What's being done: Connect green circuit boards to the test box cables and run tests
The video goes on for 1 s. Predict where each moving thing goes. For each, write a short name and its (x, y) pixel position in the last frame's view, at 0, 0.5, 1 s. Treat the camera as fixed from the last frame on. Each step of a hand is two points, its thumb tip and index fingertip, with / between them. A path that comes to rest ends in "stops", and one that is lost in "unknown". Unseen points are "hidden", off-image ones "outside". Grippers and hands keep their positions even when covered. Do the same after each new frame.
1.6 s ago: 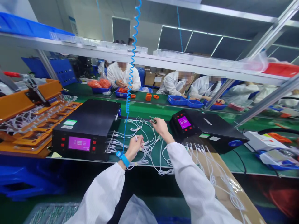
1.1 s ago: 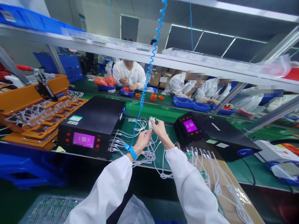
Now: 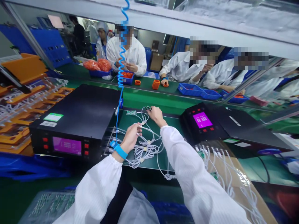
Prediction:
left hand: (141, 122)/(141, 125) (144, 112)/(145, 115) (142, 115)/(144, 121)
right hand: (148, 110)/(149, 112) (149, 112)/(148, 113) (147, 116)/(145, 113)

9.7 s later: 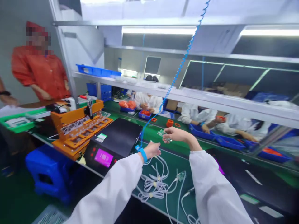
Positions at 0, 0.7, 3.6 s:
green circuit board: (166, 136) (166, 81) hidden
right hand: (161, 137)/(164, 137) (162, 75)/(162, 75) outside

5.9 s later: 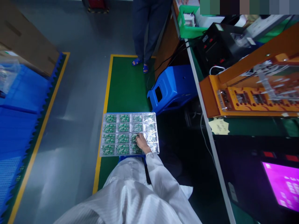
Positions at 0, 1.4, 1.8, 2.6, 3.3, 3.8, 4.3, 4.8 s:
bunch of green circuit boards: (135, 139) outside outside outside outside hidden hidden hidden

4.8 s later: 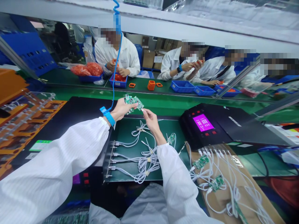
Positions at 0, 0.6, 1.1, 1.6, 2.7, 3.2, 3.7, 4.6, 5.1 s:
bunch of green circuit boards: (134, 103) (132, 101) (133, 102) (135, 104) (137, 106) (137, 107) (138, 109) stops
left hand: (141, 104)/(135, 105) (140, 103)/(135, 102) (139, 105)/(135, 102) (137, 107)/(136, 106) (137, 110)/(135, 110) stops
right hand: (143, 110)/(140, 110) (150, 113)/(150, 113) (146, 112)/(145, 111) (140, 111)/(138, 107) (141, 112)/(140, 112) (140, 112)/(139, 112) (140, 111)/(138, 112) (143, 112)/(142, 113) (142, 112)/(141, 113)

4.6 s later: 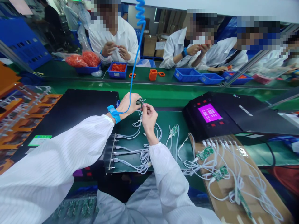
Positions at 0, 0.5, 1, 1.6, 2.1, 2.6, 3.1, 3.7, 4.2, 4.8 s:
bunch of green circuit boards: (140, 101) (140, 102) (137, 105) (134, 108) (135, 111) (136, 109) (137, 108) (142, 102) stops
right hand: (144, 103)/(143, 105) (144, 103)/(142, 105) (143, 103)/(143, 104) (134, 118)/(134, 115) (143, 120)/(141, 118) (143, 120)/(142, 118) (146, 115)/(147, 115) (145, 112)/(146, 114) stops

